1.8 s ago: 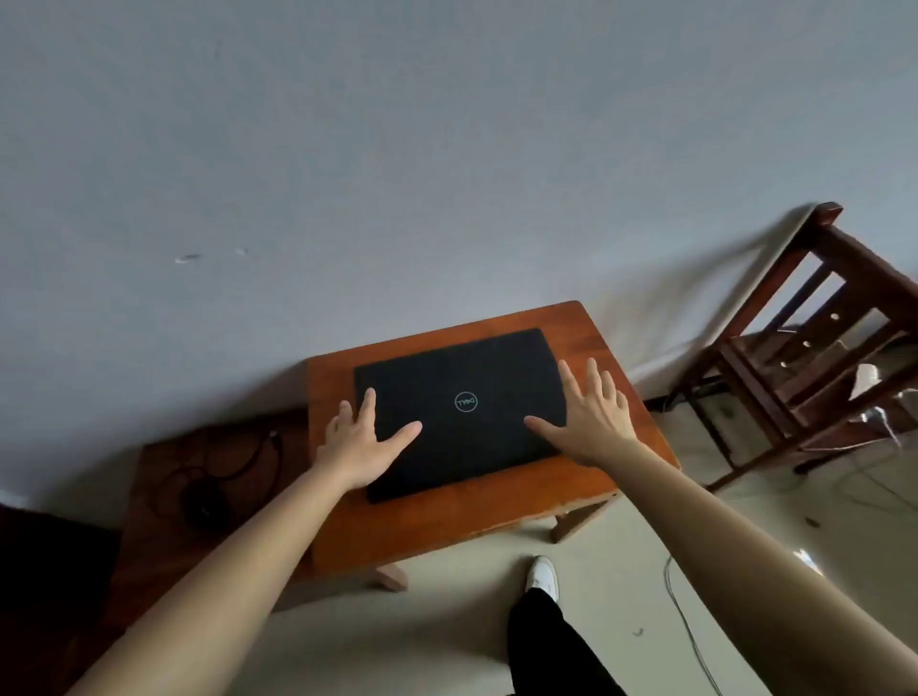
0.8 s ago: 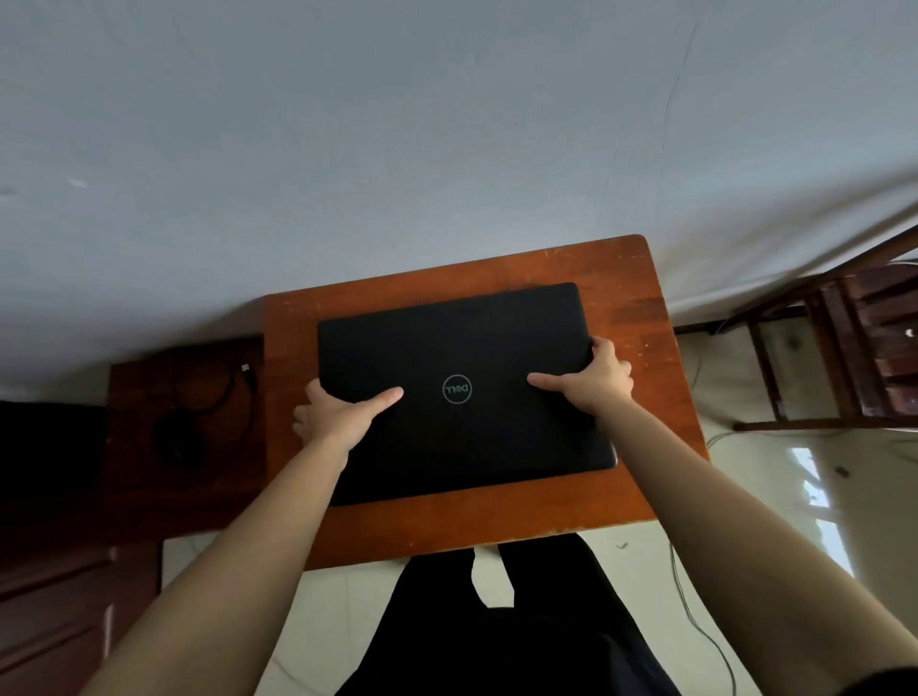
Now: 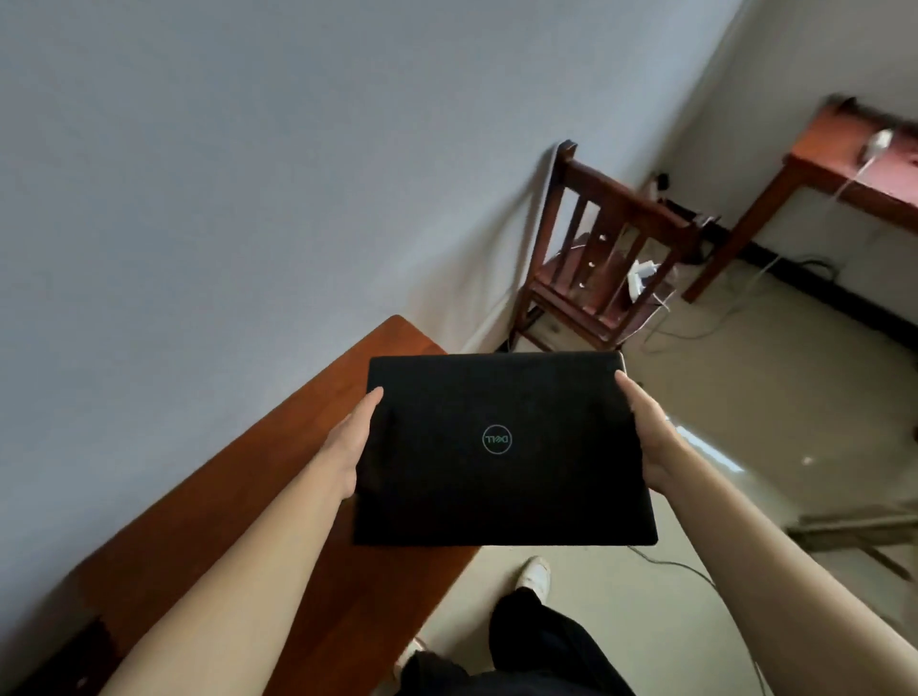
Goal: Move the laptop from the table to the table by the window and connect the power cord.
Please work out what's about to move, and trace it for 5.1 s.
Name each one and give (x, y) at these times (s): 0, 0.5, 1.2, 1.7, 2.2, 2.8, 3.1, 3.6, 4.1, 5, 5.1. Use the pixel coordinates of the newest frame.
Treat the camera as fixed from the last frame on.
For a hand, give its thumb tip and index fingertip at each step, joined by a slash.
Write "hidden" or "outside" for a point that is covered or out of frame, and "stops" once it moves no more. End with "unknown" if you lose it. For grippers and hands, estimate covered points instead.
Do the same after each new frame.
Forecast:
black Dell laptop: (499, 446) (766, 448) outside outside outside outside outside outside outside stops
left hand: (386, 385)/(391, 404) (683, 317)/(642, 350) (856, 244)/(812, 284) outside/(898, 205) outside outside outside outside outside outside outside
right hand: (610, 370)/(588, 398) outside/(908, 456) outside outside outside outside outside outside outside outside outside

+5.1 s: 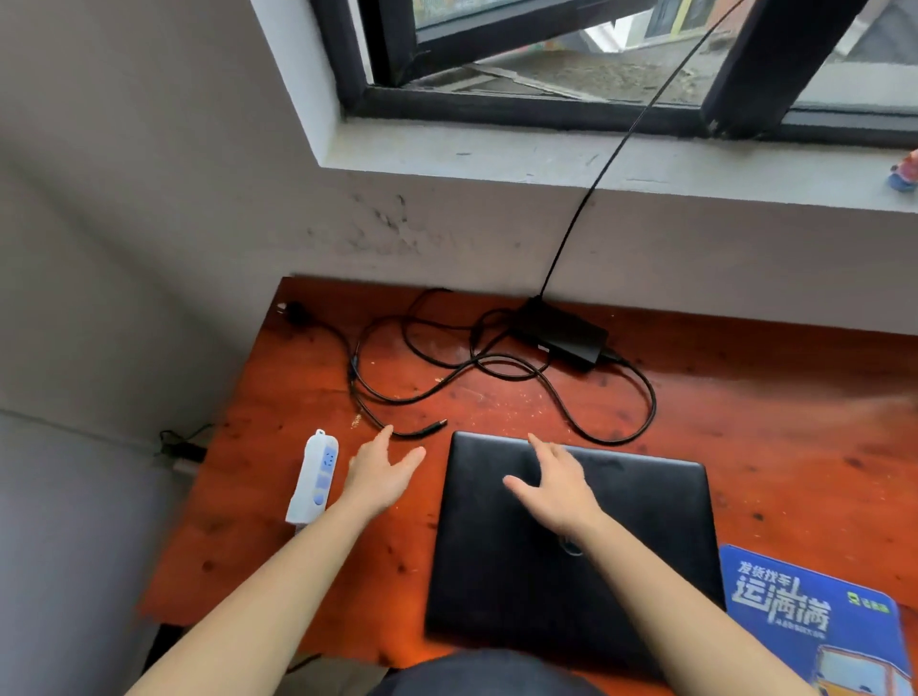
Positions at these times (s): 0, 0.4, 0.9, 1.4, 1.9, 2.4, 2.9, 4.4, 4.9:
left hand: (420, 444)/(389, 424) (422, 436)/(426, 413) (412, 454)/(427, 441) (416, 444)/(431, 432) (418, 448)/(430, 440) (419, 443)/(434, 433) (419, 438)/(438, 430) (418, 451)/(433, 444) (407, 462)/(412, 454)
right hand: (506, 476)/(531, 432) (472, 531)/(502, 451) (475, 539)/(502, 451) (478, 538)/(503, 451) (477, 537)/(504, 450) (478, 536)/(503, 449) (478, 536)/(504, 450) (479, 539)/(505, 458) (456, 532)/(478, 447)

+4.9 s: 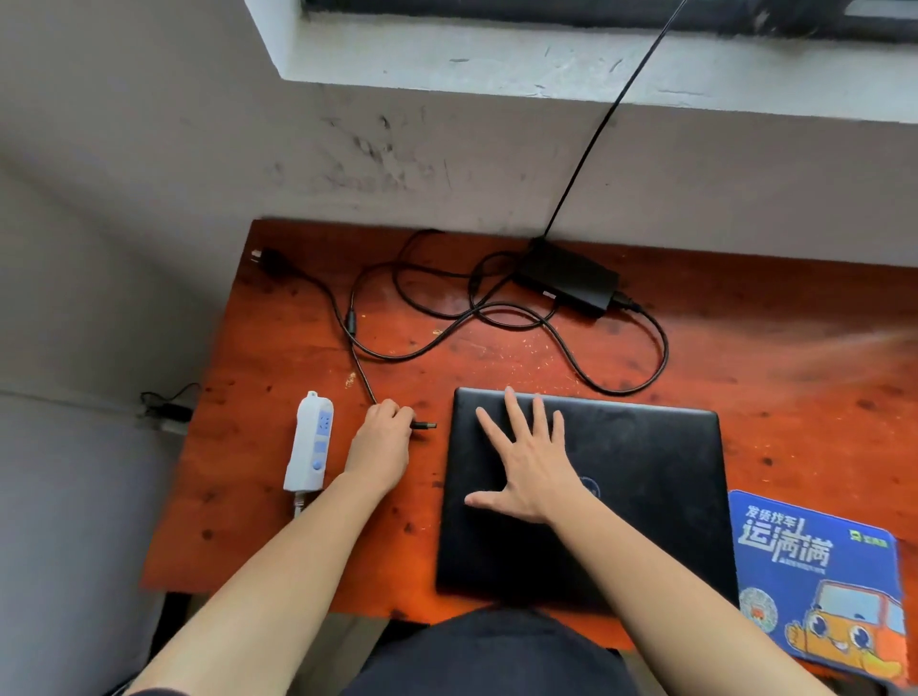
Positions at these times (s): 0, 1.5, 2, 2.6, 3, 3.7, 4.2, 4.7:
black power cord with adapter: (476, 309) (459, 319) (468, 313) (473, 311) (469, 310) (492, 312) (473, 320) (453, 330)
white power strip with blue sockets: (310, 443) (310, 443) (310, 443) (310, 443) (310, 443) (310, 443) (310, 443) (273, 456)
left hand: (408, 422)/(413, 413) (424, 409)/(436, 400) (425, 409)/(437, 398) (427, 404)/(435, 396) (419, 389)/(423, 373) (319, 309)/(322, 301) (337, 388)/(329, 351) (287, 451)/(274, 453)
right hand: (464, 492)/(483, 404) (453, 475)/(475, 407) (454, 475)/(476, 406) (456, 474)/(479, 404) (450, 462)/(482, 404) (452, 458)/(486, 404) (451, 457)/(485, 405) (349, 381)/(350, 350)

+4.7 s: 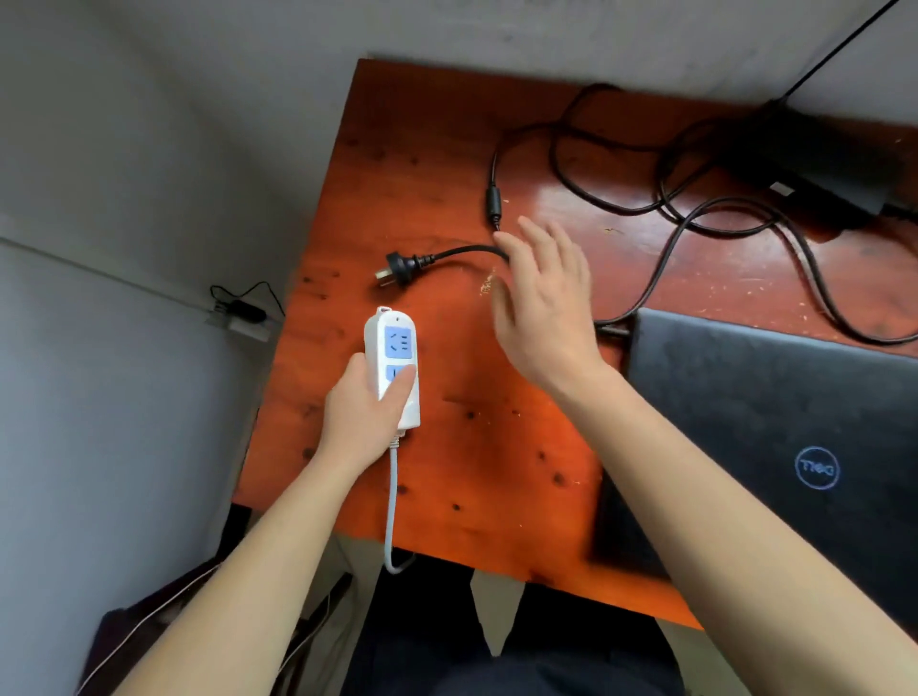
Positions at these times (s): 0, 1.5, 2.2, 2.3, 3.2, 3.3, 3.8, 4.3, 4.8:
black power cord with adapter: (688, 215) (759, 188) (847, 178) (860, 180) outside outside outside hidden hidden
white power strip with blue sockets: (394, 370) (373, 328) (406, 310) (405, 306) (430, 273) (436, 263) (482, 279) (381, 411) (352, 396)
left hand: (410, 367)/(391, 368) (296, 294)/(370, 293) (319, 277)/(401, 298) (314, 286)/(396, 314) (355, 300)/(376, 212) (365, 273)/(396, 195) (427, 226)/(484, 242) (282, 52)/(370, 309) unknown
right hand: (508, 282)/(508, 239) (502, 350)/(475, 312) (512, 353)/(493, 303) (504, 352)/(502, 308) (509, 342)/(584, 351) (523, 331)/(588, 328) (555, 335)/(582, 352) (481, 402)/(500, 510) (417, 525)/(505, 501)

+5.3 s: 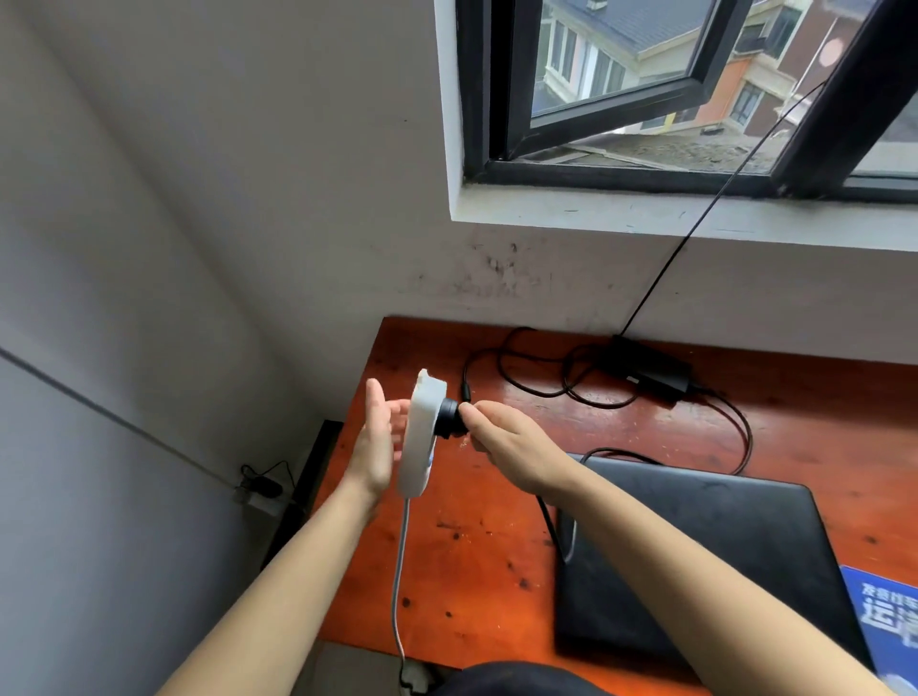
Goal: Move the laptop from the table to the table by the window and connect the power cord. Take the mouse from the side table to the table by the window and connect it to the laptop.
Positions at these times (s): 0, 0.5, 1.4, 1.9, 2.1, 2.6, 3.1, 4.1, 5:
white power strip with blue sockets: (420, 435) (403, 454) (403, 478) (404, 477) (404, 476) (404, 476) hidden hidden hidden
left hand: (377, 376)/(430, 425) (386, 442)/(415, 486) (419, 471)/(400, 494) (401, 423)/(376, 414) (387, 388)/(362, 362) (224, 637)/(119, 615) unknown
right hand: (459, 404)/(473, 439) (575, 511)/(596, 523) (537, 416)/(543, 408) (554, 386)/(578, 373) (531, 356)/(556, 324) (350, 478)/(335, 401) unknown

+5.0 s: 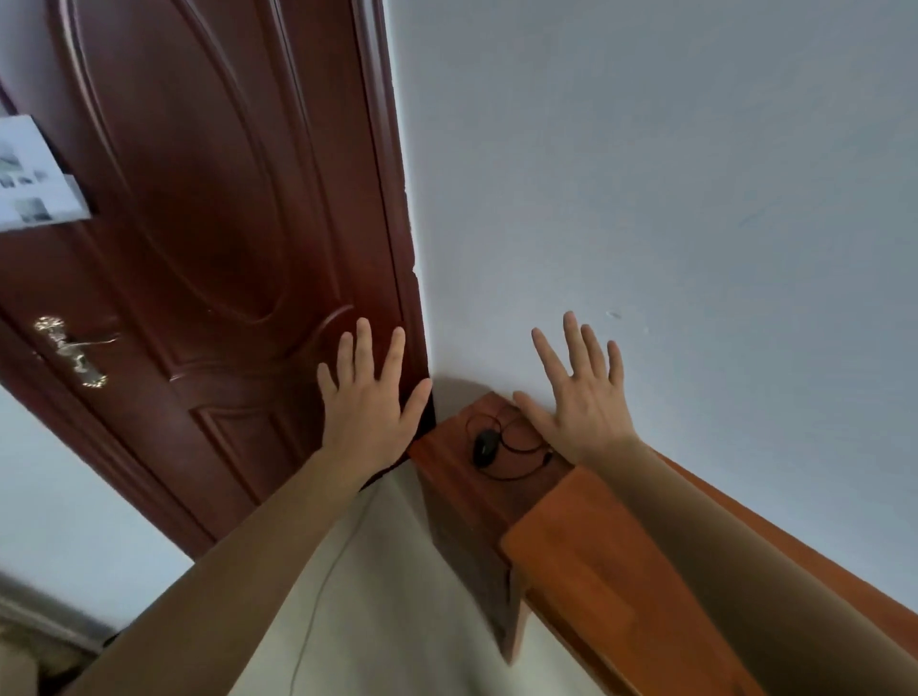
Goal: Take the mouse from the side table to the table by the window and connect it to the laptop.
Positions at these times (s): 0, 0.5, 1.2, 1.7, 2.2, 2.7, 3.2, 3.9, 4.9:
black wired mouse: (485, 448) (485, 448) (485, 448) (485, 448) (486, 444) (560, 477) (541, 464) (511, 466) outside
left hand: (423, 381)/(393, 333) (454, 310)/(443, 280) (483, 361)/(489, 335) (490, 422)/(495, 404) (464, 418)/(458, 411) (495, 438)/(477, 455) (465, 411)/(460, 430) (473, 405)/(473, 404) (756, 431)/(743, 464)
right hand: (521, 388)/(542, 330) (510, 322)/(524, 289) (521, 390)/(546, 374) (503, 460)/(530, 454) (472, 448)/(501, 437) (536, 471)/(573, 476) (525, 468)/(555, 464) (491, 468)/(527, 477) outside

